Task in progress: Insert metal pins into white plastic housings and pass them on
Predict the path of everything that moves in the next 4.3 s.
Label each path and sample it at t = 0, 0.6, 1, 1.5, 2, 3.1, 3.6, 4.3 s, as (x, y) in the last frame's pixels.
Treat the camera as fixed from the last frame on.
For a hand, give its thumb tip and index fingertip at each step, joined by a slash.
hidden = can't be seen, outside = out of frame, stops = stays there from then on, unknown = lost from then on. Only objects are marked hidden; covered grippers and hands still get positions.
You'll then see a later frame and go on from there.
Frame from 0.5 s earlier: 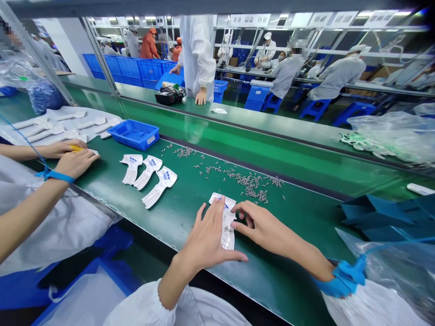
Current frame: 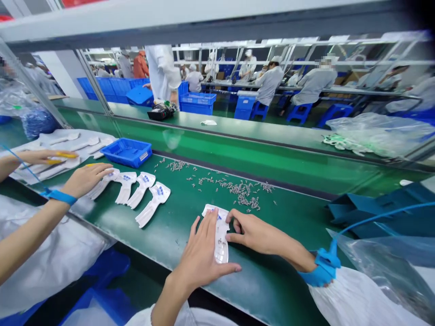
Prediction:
white plastic housing: (219, 232) (230, 217) (269, 147) (288, 165) stops
white plastic housing: (154, 203) (154, 203) (154, 203) (154, 203) (214, 227) (236, 234) stops
left hand: (237, 271)/(219, 211) (215, 229)/(216, 212) (254, 158)/(251, 150) (201, 181)/(198, 172) (216, 254)/(217, 225) (258, 288)/(243, 220) (258, 286)/(243, 219) (257, 283)/(242, 220)
right hand: (231, 230)/(231, 222) (274, 203)/(269, 205) (272, 203)/(266, 206) (271, 203)/(264, 207) (267, 210)/(265, 215) (240, 243)/(245, 250) (241, 242)/(245, 249) (248, 245)/(241, 249)

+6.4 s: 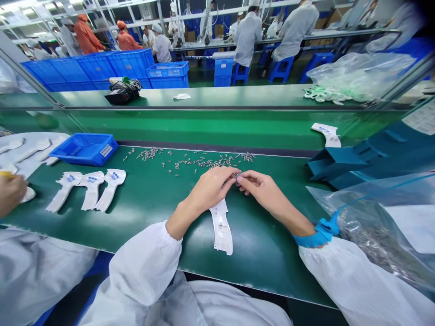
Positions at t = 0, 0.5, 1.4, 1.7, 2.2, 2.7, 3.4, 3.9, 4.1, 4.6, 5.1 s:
white plastic housing: (221, 225) (221, 225) (218, 218) (217, 219) (215, 218) (211, 220) (227, 152) (238, 115) (242, 133) stops
white plastic housing: (110, 187) (110, 187) (110, 187) (110, 187) (110, 187) (110, 187) (110, 187) (110, 187) (110, 187) (130, 203) (190, 222)
white plastic housing: (92, 187) (92, 187) (92, 187) (92, 187) (92, 187) (92, 187) (92, 187) (92, 187) (92, 187) (108, 200) (159, 213)
small metal pin: (236, 177) (240, 176) (225, 220) (222, 227) hidden hidden hidden hidden hidden hidden hidden
left hand: (235, 179)/(241, 174) (232, 176)/(238, 170) (247, 247)/(221, 201) (246, 247)/(222, 202) (247, 249)/(223, 203) (234, 250)/(219, 204) (215, 168)/(206, 148) (225, 131)/(219, 122) (179, 163)/(171, 149) (137, 221)/(132, 205) (205, 240)/(189, 212)
right hand: (237, 179)/(235, 181) (241, 177)/(241, 177) (225, 218)/(227, 225) (222, 225)/(227, 233) (226, 226)/(230, 232) (225, 219)/(228, 218) (240, 181)/(235, 180) (246, 181)/(244, 184) (250, 182)/(244, 183) (244, 184)/(245, 185) (222, 201)/(232, 207)

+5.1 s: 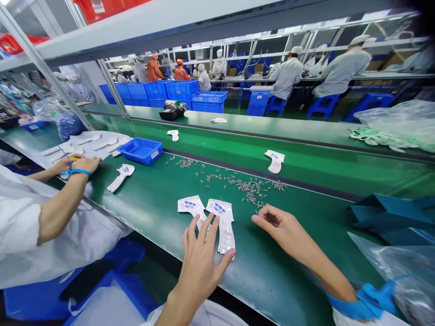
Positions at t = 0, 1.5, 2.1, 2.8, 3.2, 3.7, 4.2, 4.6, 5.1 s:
white plastic housing: (224, 224) (222, 222) (224, 222) (224, 221) (224, 222) (225, 212) stops
small metal pin: hidden hidden hidden hidden (267, 209) (256, 216) (260, 212) (262, 214) (257, 213)
left hand: (229, 249)/(219, 217) (243, 256)/(226, 212) (244, 258)/(226, 212) (244, 256)/(226, 210) (243, 256)/(225, 210) (255, 225)/(253, 213) (256, 213)/(260, 216) (257, 211)/(262, 216) (255, 211)/(260, 212)
right hand: (252, 216)/(261, 226) (222, 225)/(235, 235) (223, 225)/(230, 228) (271, 214)/(270, 216) (268, 212)/(266, 210) (257, 215)/(259, 215) (262, 213)/(261, 208) (265, 213)/(263, 207) (261, 215)/(257, 213)

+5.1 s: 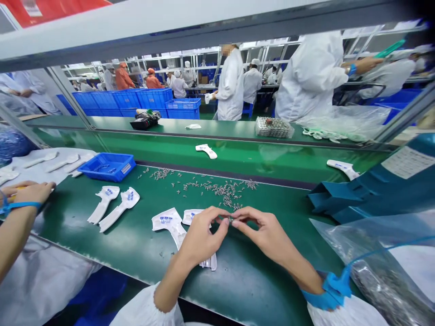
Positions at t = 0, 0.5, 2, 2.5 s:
left hand: (228, 218)/(233, 218) (231, 219)/(234, 218) (229, 221)/(227, 222) (231, 226)/(229, 228)

